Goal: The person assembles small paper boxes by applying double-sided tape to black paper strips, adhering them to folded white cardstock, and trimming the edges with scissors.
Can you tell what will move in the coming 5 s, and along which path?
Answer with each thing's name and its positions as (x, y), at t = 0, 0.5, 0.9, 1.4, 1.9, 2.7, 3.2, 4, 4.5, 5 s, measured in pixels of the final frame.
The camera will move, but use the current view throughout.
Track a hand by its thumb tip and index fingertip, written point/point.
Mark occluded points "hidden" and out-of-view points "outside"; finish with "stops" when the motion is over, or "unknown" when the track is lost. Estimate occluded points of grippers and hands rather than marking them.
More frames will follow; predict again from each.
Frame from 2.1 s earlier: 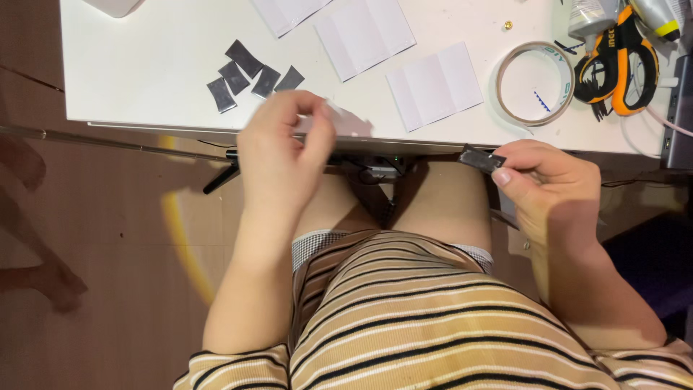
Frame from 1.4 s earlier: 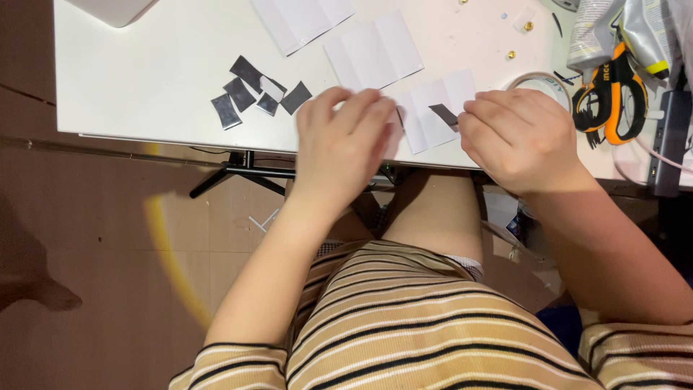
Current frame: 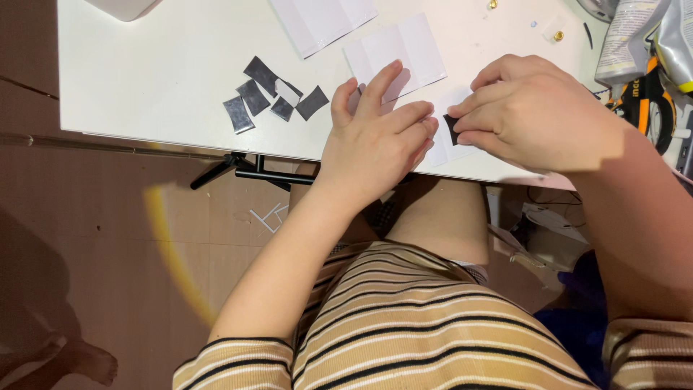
roll of double-sided tape: (572, 125) (572, 125) (572, 125) (572, 125) (572, 125) (572, 125) (572, 125) (644, 156) (661, 163) (664, 175)
black paper strip: (312, 103) (333, 117) (349, 128) (402, 146) (404, 136) stops
black paper strip: (283, 108) (283, 108) (283, 108) (283, 108) (283, 108) (283, 108) (283, 108) (316, 137) (316, 141) (323, 152)
white scrap of tape backing: (288, 92) (288, 92) (288, 92) (288, 92) (288, 92) (305, 119) (169, 134) hidden hidden hidden
left hand: (429, 133)/(430, 124) (349, 108)/(347, 99) (342, 147)/(335, 133) (396, 161)/(389, 146) (373, 164)/(376, 151) (295, 124)/(296, 122) (172, 132)/(163, 143) (285, 157)/(302, 132) (308, 151)/(308, 147) (289, 118)/(313, 125)
right hand: (460, 135)/(458, 126) (457, 131)/(460, 129) (463, 123)/(459, 117) (588, 149)/(585, 140) (582, 170)/(579, 167) (580, 190)/(577, 186) (560, 176)/(570, 169) (621, 184)/(629, 183) (638, 200)/(647, 198) (640, 206)/(619, 214)

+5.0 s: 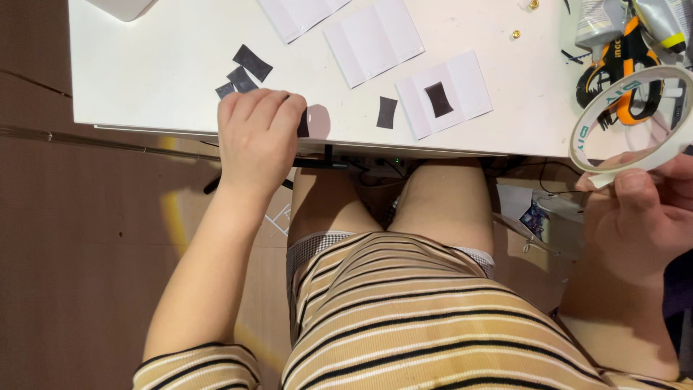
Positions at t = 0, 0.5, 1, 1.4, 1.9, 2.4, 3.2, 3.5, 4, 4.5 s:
roll of double-sided tape: (632, 120) (570, 151) (605, 147) (604, 163) (607, 174) (598, 163) (625, 227) (633, 190) (625, 205) (586, 190)
black paper strip: (302, 122) (468, 166) (491, 184) (505, 172) (506, 176) (493, 186) (433, 150) (408, 135) (365, 37) (367, 42)
left hand: (277, 100)/(299, 106) (439, 156)/(425, 104) (467, 173)/(473, 143) (475, 171)/(478, 164) (494, 186)/(489, 173) (484, 192)/(482, 175) (464, 190)/(469, 193) (396, 140)/(411, 120) (358, 39)/(352, 33) (301, 142)/(304, 122)
right hand: (629, 167)/(608, 177) (532, 191)/(548, 166) (527, 176)/(550, 170) (518, 181)/(544, 184) (516, 184)/(541, 188) (514, 181)/(531, 180) (521, 203)/(499, 204) (558, 212)/(572, 198) (590, 235)/(566, 208) (570, 212)/(554, 198)

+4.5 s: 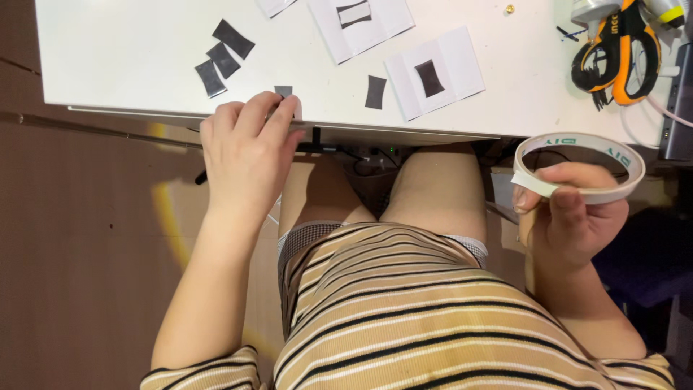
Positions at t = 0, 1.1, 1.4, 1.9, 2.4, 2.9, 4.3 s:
roll of double-sided tape: (579, 168) (591, 163) (602, 169) (582, 176) (567, 172) (564, 180) (663, 173)
black paper strip: (284, 95) (466, 208) (472, 215) (476, 196) (470, 200) (472, 199) (359, 29)
left hand: (287, 123)/(289, 101) (447, 204)/(450, 198) (454, 210)/(462, 207) (458, 205)/(471, 188) (459, 212)/(471, 192) (470, 218)/(467, 202) (342, 43)/(362, 26)
right hand: (563, 191)/(546, 178) (515, 184)/(526, 179) (530, 187)/(552, 182) (498, 199)/(518, 193) (491, 196)/(504, 192) (487, 197)/(500, 195) (581, 192)/(607, 181)

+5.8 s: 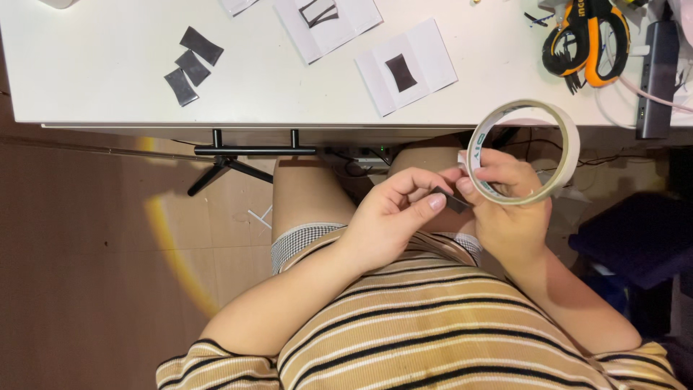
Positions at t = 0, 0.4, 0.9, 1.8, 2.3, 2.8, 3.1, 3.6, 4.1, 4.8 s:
roll of double-sided tape: (523, 152) (502, 148) (523, 146) (533, 154) (509, 179) (526, 181) (508, 157) (494, 169) (505, 177) (608, 200)
black paper strip: (449, 199) (456, 196) (464, 217) (443, 192) (444, 196) (444, 188) (443, 190) (433, 193) (437, 199) (512, 213)
left hand: (446, 198)/(452, 189) (447, 196)/(452, 186) (458, 212)/(463, 201) (433, 198)/(439, 181) (431, 199)/(441, 183) (433, 199)/(432, 172) (438, 202)/(439, 176) (443, 202)/(441, 181) (452, 199)/(458, 200) (502, 212)/(507, 216)
right hand: (460, 181)/(480, 177) (478, 189)/(485, 183) (491, 175)/(496, 159) (464, 193)/(478, 184) (447, 201)/(455, 201) (455, 193)/(458, 187) (462, 182)/(465, 175) (456, 192)/(455, 180) (453, 202)/(467, 200) (533, 226)/(536, 231)

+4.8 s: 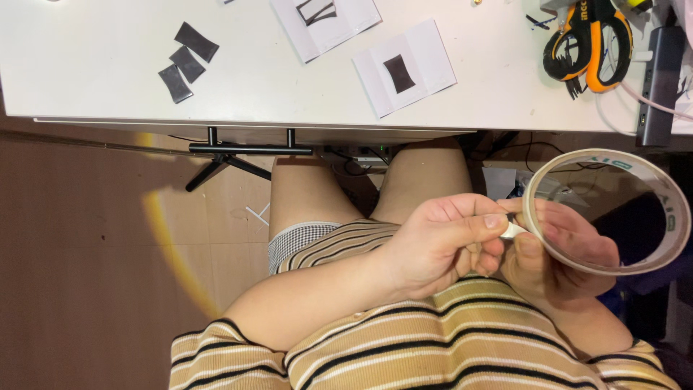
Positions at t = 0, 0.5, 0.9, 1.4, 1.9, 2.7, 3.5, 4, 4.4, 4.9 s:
roll of double-sided tape: (606, 211) (596, 193) (604, 169) (593, 159) (563, 159) (539, 162) (535, 170) (526, 182) (587, 149) (531, 155)
black paper strip: (509, 221) (501, 202) (450, 149) (389, 85) (369, 79) stops
black paper strip: (175, 83) (175, 83) (175, 83) (175, 83) (175, 83) (185, 91) (125, 56) (458, 172) (437, 173) (454, 195)
left hand: (499, 220)/(504, 224) (489, 200)/(491, 208) (442, 178)/(448, 185) (373, 93)/(389, 69) (347, 75)/(334, 69) (186, 97)/(175, 104) (146, 85)/(144, 56) (447, 176)/(445, 137) (432, 174)/(438, 154) (446, 197)/(458, 177)
right hand: (529, 235)/(533, 240) (533, 209)/(542, 220) (578, 155)/(580, 150) (604, 196)/(558, 172) (567, 177)/(540, 166) (528, 180)/(514, 173) (545, 196)/(504, 181) (526, 202)/(491, 172) (499, 174)/(517, 174) (471, 192)/(482, 185)

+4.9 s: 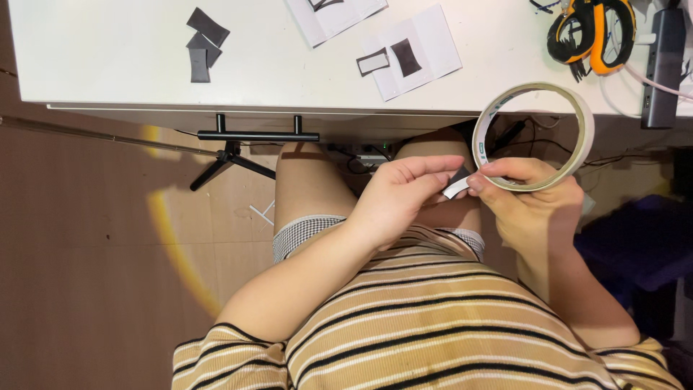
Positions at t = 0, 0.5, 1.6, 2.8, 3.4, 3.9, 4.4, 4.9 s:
roll of double-sided tape: (533, 136) (544, 145) (632, 145) (525, 120) (487, 136) (536, 125) (521, 132) (513, 150)
black paper strip: (457, 178) (466, 189) (327, 71) hidden hidden hidden hidden hidden
black paper strip: (199, 65) (199, 65) (199, 65) (201, 72) (427, 190) (423, 188) (423, 178) (433, 178)
left hand: (449, 180)/(461, 161) (466, 203)/(472, 182) (323, 68)/(329, 61) (220, 96)/(195, 71) (410, 184)/(419, 181) (409, 183)/(418, 181) (417, 176)/(421, 160) (424, 173)/(437, 160)
right hand: (474, 175)/(485, 168) (479, 177)/(494, 172) (584, 180)/(602, 166) (493, 162)/(483, 147) (445, 179)/(445, 167) (469, 160)/(481, 151) (468, 170)/(482, 163) (447, 178)/(468, 173)

